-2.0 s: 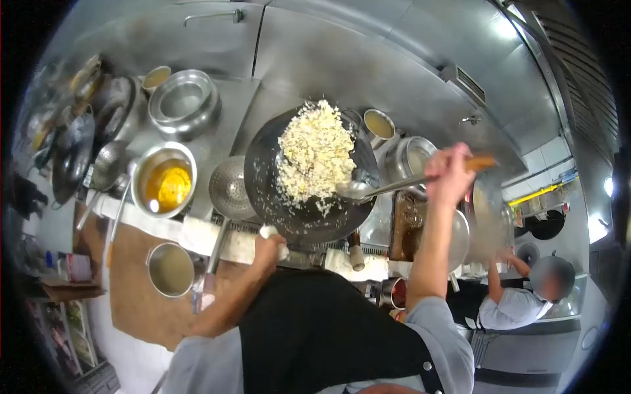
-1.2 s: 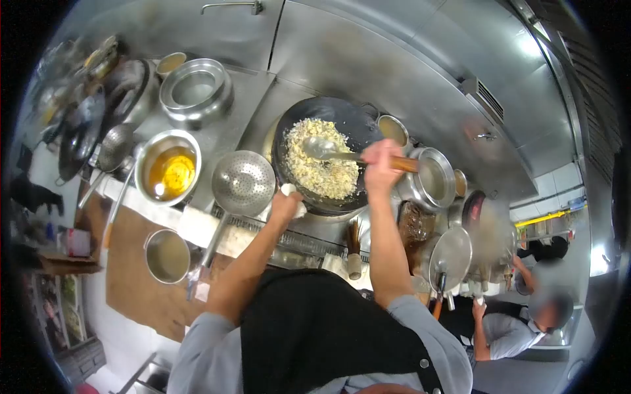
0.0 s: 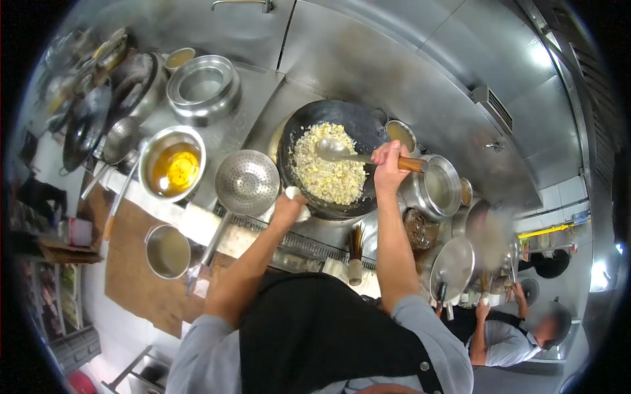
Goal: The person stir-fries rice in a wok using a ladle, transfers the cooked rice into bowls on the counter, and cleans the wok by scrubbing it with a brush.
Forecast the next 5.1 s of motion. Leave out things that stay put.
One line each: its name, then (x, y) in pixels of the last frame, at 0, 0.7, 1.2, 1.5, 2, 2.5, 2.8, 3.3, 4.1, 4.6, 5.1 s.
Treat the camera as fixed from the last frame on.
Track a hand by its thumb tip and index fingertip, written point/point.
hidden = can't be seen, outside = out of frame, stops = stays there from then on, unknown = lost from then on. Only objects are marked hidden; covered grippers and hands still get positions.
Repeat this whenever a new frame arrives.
black wok: (333, 160) (334, 160) (327, 177) (321, 185) (315, 195) (305, 256) (305, 261) (298, 264) (298, 261) (304, 259) (309, 250)
metal ladle with wooden handle: (365, 159) (362, 164) (419, 183) (407, 163) (411, 234) (353, 317) (338, 330) (323, 353) (321, 322) (314, 314) (388, 352)
small white cloth: (297, 200) (296, 201) (287, 228) (270, 245) (266, 258) (269, 311) (270, 309) (271, 310) (271, 308) stops
fried rice: (328, 165) (329, 167) (316, 192) (331, 164) (327, 170) (301, 263) (300, 267) (292, 270) (292, 267) (295, 268) (303, 253)
left hand: (303, 199)/(301, 198) (304, 199)/(304, 198) (297, 228)/(297, 224) (282, 243)/(280, 237) (277, 259)/(276, 252) (279, 309)/(278, 306) (279, 308)/(278, 305) (279, 309)/(275, 304) (279, 307)/(278, 304) stops
right hand: (397, 138)/(390, 152) (386, 130)/(380, 145) (486, 130)/(471, 142) (465, 128)/(450, 136) (486, 209)/(468, 221) (384, 311)/(377, 316) (361, 323)/(356, 323) (342, 342)/(334, 345) (332, 300)/(332, 309) (330, 311)/(327, 317) (410, 348)/(402, 349)

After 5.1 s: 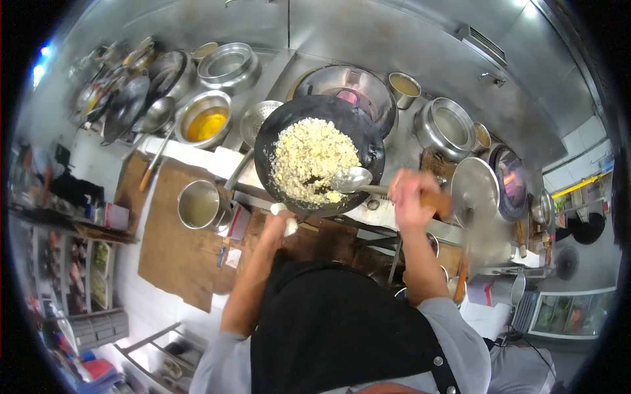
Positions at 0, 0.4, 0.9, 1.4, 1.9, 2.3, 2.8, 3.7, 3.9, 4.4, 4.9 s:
black wok: (319, 156) (318, 145) (323, 107) (323, 107) (321, 112) (321, 109) (319, 105) (335, 85) stops
metal ladle with wooden handle: (385, 191) (350, 122) (369, 59) (366, 41) (368, 36) (368, 47) (372, 45) (353, 62) (344, 61) (329, 63) (322, 64)
small white cloth: (284, 217) (285, 205) (285, 164) (283, 163) (278, 166) (279, 164) (278, 159) (306, 121) stops
fried rice: (314, 160) (314, 150) (332, 88) (330, 95) (326, 100) (326, 96) (325, 90) (330, 89) stops
left hand: (290, 213)/(291, 213) (294, 202)/(295, 200) (291, 159)/(293, 158) (293, 157)/(294, 155) (286, 163)/(287, 158) (290, 159)/(291, 157) (290, 153)/(291, 149) (312, 118)/(312, 118) stops
right hand: (407, 179)/(403, 193) (371, 118)/(366, 129) (403, 35)/(398, 42) (411, 0)/(403, 19) outside/(418, 1) outside/(404, 10) outside/(412, 14) (378, 47)/(374, 60) (357, 39)/(355, 46) (343, 51)/(346, 63) (330, 57)/(336, 67)

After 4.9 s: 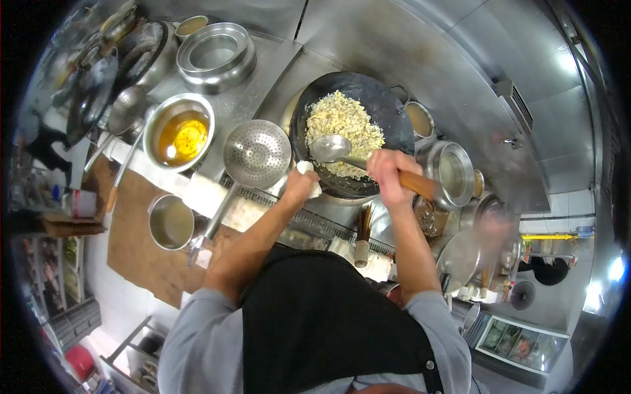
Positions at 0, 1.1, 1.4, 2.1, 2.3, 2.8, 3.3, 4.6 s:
black wok: (352, 135) (351, 135) (350, 134) (351, 147) (347, 151) (338, 159) (341, 155) (353, 135)
metal ladle with wooden handle: (365, 164) (377, 138) (401, 131) (430, 163) (420, 134) (442, 143) (442, 180) (390, 153)
small white cloth: (309, 175) (309, 175) (309, 175) (305, 191) (291, 206) (277, 217) (284, 215) (310, 177)
fried rice: (343, 132) (344, 138) (346, 139) (336, 169) (351, 140) (347, 144) (352, 135) (349, 137)
left hand: (315, 177)/(313, 170) (316, 177)/(313, 169) (315, 176)/(312, 170) (315, 191)/(312, 186) (300, 207)/(298, 198) (289, 216)/(289, 208) (297, 210)/(297, 202) (318, 177)/(315, 171)
right hand: (382, 161)/(383, 174) (411, 129)/(401, 144) (440, 118)/(427, 131) (492, 120)/(474, 137) (469, 103)/(458, 114) (504, 122)/(489, 131) (499, 150)/(484, 163) (414, 138)/(406, 149)

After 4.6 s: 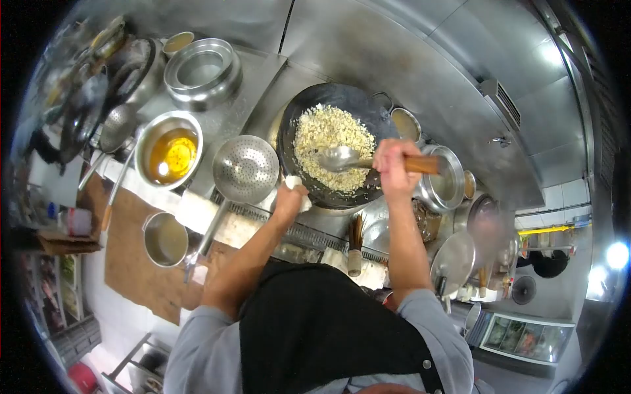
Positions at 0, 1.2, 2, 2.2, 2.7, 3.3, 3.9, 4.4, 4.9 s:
black wok: (337, 146) (334, 145) (334, 144) (335, 146) (334, 147) (336, 154) (321, 174) (313, 193) (306, 240)
metal ladle with wooden handle: (370, 163) (362, 152) (367, 138) (360, 136) (360, 142) (365, 170) (412, 158) (416, 225) (354, 313)
small white cloth: (297, 190) (297, 190) (297, 190) (298, 190) (297, 190) (296, 200) (268, 240) (266, 257) (266, 294)
fried rice: (333, 148) (331, 152) (333, 151) (332, 153) (332, 154) (330, 156) (334, 153) (331, 165) (302, 249)
left hand: (305, 190)/(301, 183) (304, 190)/(303, 185) (304, 189)/(302, 183) (303, 188)/(301, 182) (304, 189)/(300, 183) (299, 203)/(299, 199) (277, 241)/(277, 232) (275, 257)/(275, 249) (275, 291)/(274, 287)
right hand: (393, 146)/(386, 158) (381, 137)/(374, 150) (395, 117)/(384, 128) (385, 112)/(377, 122) (386, 125)/(378, 136) (397, 150)/(391, 164) (465, 127)/(452, 132) (483, 192)/(464, 198) (376, 309)/(371, 307)

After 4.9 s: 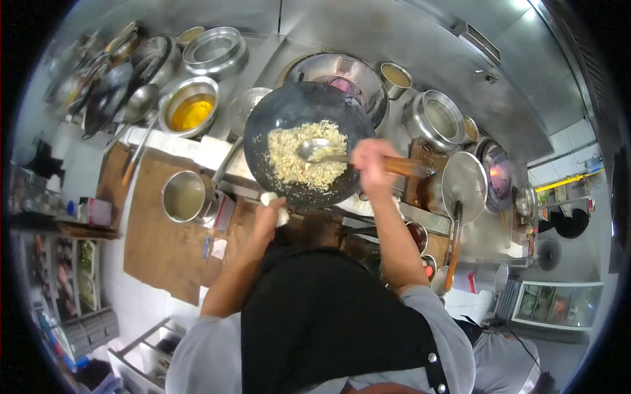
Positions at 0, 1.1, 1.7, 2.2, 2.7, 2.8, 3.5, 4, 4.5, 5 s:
black wok: (309, 145) (301, 149) (302, 148) (302, 147) (303, 146) (302, 147) (303, 146) (309, 145) (317, 105) (315, 83)
metal ladle with wooden handle: (350, 160) (291, 169) (320, 141) (341, 143) (328, 147) (323, 150) (307, 147) (345, 181) (313, 106) (385, 62)
small white cloth: (274, 206) (276, 207) (274, 208) (273, 207) (273, 206) (272, 206) (272, 204) (272, 206) (278, 163) (284, 127)
fried rice: (306, 155) (295, 163) (297, 161) (299, 160) (300, 159) (300, 160) (299, 158) (303, 149) (308, 116) (313, 87)
left hand: (282, 201)/(282, 199) (284, 204)/(283, 205) (282, 203)/(281, 203) (282, 204)/(281, 201) (280, 203)/(279, 201) (280, 203)/(280, 201) (278, 199)/(279, 197) (280, 203)/(280, 200) (286, 161)/(288, 160) (292, 125)/(291, 125)
right hand: (369, 148)/(365, 153) (307, 142)/(306, 158) (332, 111)/(330, 124) (361, 106)/(359, 124) (348, 119)/(345, 133) (340, 128)/(338, 145) (321, 119)/(320, 134) (350, 183)/(352, 191) (321, 104)/(326, 119) (444, 40)/(426, 47)

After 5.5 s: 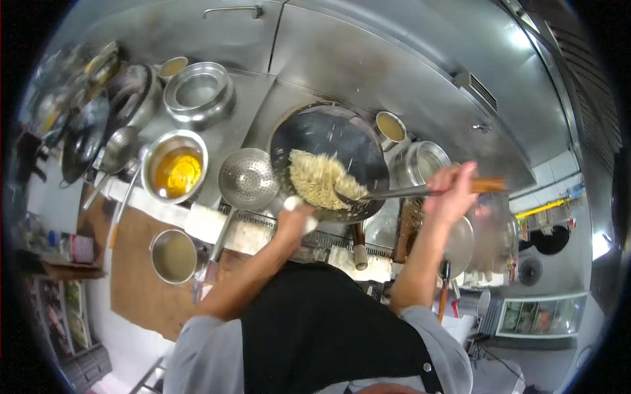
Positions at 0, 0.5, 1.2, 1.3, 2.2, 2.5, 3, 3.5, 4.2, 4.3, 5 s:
black wok: (329, 164) (335, 156) (334, 148) (332, 148) (331, 148) (332, 148) (323, 171) (317, 173) (332, 152) (333, 149) (332, 146)
metal ladle with wooden handle: (412, 192) (374, 180) (357, 151) (368, 144) (364, 136) (377, 137) (396, 132) (402, 138) (367, 174) (380, 169) (372, 141)
small white cloth: (299, 212) (297, 201) (300, 191) (300, 191) (299, 191) (300, 191) (280, 235) (272, 237) (296, 197) (298, 193) (299, 190)
fried rice: (322, 180) (326, 165) (324, 150) (326, 152) (328, 154) (328, 156) (330, 157) (331, 154) (324, 161) (325, 154) (327, 151)
left hand: (309, 208)/(307, 207) (303, 202)/(304, 200) (307, 188)/(305, 185) (306, 189)/(304, 186) (305, 188)/(302, 185) (305, 189)/(301, 187) (288, 232)/(289, 228) (281, 234)/(280, 229) (303, 196)/(303, 193) (303, 191)/(302, 187) (306, 188)/(304, 184)
right hand: (471, 163)/(456, 175) (393, 173)/(389, 181) (370, 133)/(365, 141) (387, 127)/(381, 136) (388, 117)/(380, 129) (408, 116)/(399, 124) (431, 95)/(421, 105) (447, 99)/(437, 108) (383, 166)/(381, 178) (395, 153)/(393, 168) (396, 122)/(390, 133)

